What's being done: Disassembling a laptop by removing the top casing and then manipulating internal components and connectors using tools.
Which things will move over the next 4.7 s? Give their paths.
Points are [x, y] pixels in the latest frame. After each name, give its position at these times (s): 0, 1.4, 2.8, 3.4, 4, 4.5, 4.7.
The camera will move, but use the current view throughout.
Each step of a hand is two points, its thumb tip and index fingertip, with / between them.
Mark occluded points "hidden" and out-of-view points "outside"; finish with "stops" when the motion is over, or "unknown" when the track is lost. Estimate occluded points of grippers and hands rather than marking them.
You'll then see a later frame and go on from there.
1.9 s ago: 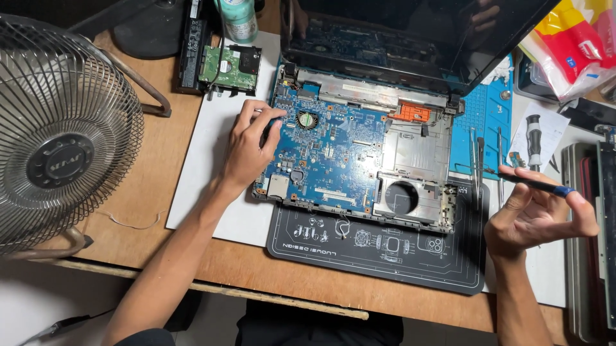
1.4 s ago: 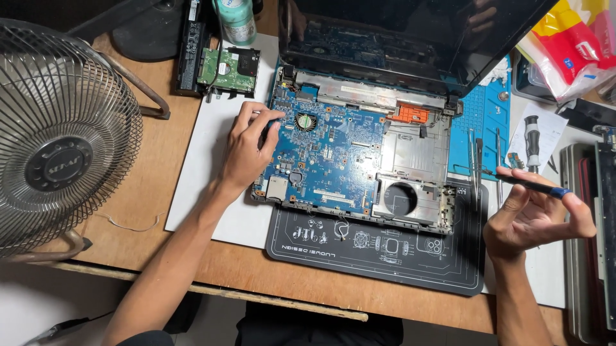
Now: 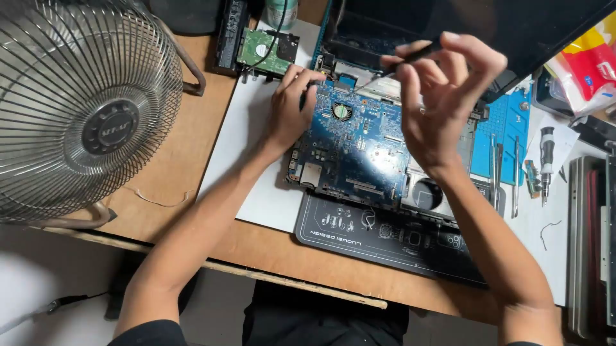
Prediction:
black precision screwdriver with blue cap: [404, 62] [353, 29] [346, 27] [345, 26] [353, 30] [348, 34] [355, 31]
right hand: [408, 63]/[450, 46] [350, 19]/outside [336, 14]/outside [339, 15]/outside [347, 16]/outside [347, 23]/outside [353, 24]/outside

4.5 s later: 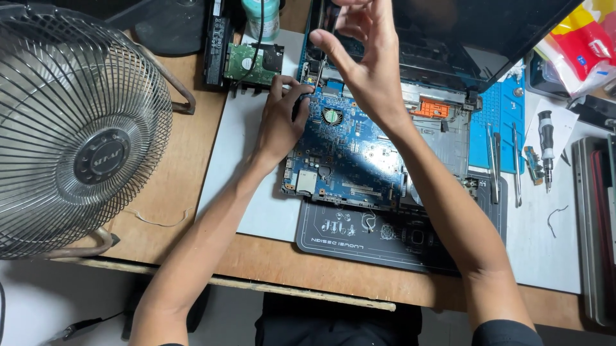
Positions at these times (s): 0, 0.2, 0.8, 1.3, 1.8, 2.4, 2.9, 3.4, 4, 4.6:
black precision screwdriver with blue cap: [324, 43] [331, 40] [333, 47] [309, 88] [336, 111] [546, 113] [527, 102] [550, 102] [520, 118] [498, 125]
left hand: [306, 99]/[310, 89] [308, 99]/[310, 88] [311, 92]/[305, 94] [305, 91]/[309, 97] [331, 114]/[340, 112] [329, 106]/[336, 104] [325, 105]/[330, 106] stops
right hand: [322, 32]/[340, 4] [328, 34]/[349, 5] [329, 59]/[326, 35] [308, 96]/[323, 88] [348, 110]/[353, 108] [539, 115]/[548, 122] [517, 111]/[528, 114] [550, 101]/[544, 105] [522, 148]/[509, 118] [492, 153]/[490, 124]

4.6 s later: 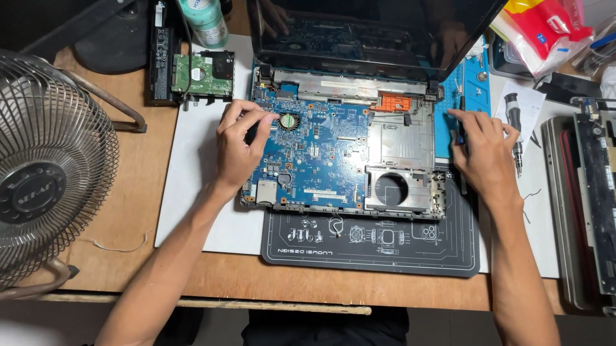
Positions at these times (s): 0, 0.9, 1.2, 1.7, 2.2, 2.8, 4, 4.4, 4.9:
black precision screwdriver with blue cap: [461, 113] [479, 105] [478, 105] [465, 113] [452, 119] [448, 132] stops
black tweezers: hidden hidden hidden hidden hidden hidden [495, 131] [519, 138] [499, 120]
right hand: [457, 143]/[450, 113] [488, 143]/[475, 118] [483, 142]/[475, 119] [459, 133]/[457, 121] [435, 146]/[444, 134] [535, 124]/[533, 118] [497, 143]/[497, 135] [518, 132]/[520, 119] [496, 123]/[495, 119]

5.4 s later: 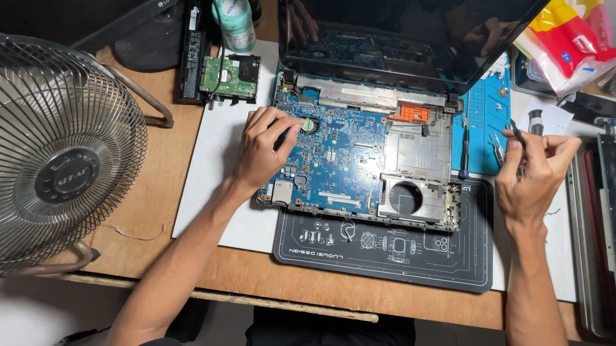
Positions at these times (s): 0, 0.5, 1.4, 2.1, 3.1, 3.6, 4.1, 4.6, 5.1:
black tweezers: [519, 137] [524, 150] [371, 123] [342, 119] [329, 124] [330, 123] [328, 119] [317, 120] [298, 126]
left hand: [296, 126]/[302, 122] [295, 126]/[301, 121] [293, 98]/[298, 99] [292, 95]/[292, 103] [292, 93]/[288, 107] [294, 94]/[286, 108] [297, 98]/[288, 105] [292, 97]/[283, 109] [293, 100]/[288, 106]
right hand: [518, 135]/[510, 129] [510, 139]/[507, 140] [356, 123]/[363, 124] [332, 115]/[341, 119] [327, 128]/[333, 129] [328, 132]/[330, 132] [318, 115]/[320, 116] [309, 111]/[315, 115] [294, 123]/[298, 125]

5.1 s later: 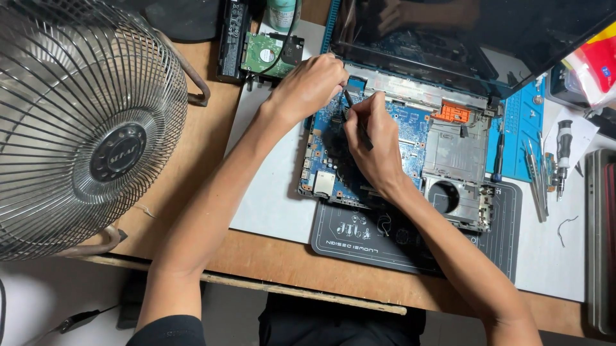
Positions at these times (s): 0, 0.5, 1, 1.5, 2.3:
black tweezers: [356, 116] [341, 120] [340, 123] hidden hidden
left hand: [339, 88]/[334, 93] [335, 85]/[326, 95] [338, 91]/[327, 98] [338, 88]/[325, 99] [327, 81]/[320, 97]
right hand: [351, 113]/[357, 116] [342, 112]/[345, 115] [341, 115]/[344, 115] [340, 119]/[341, 116] [338, 120]/[338, 122]

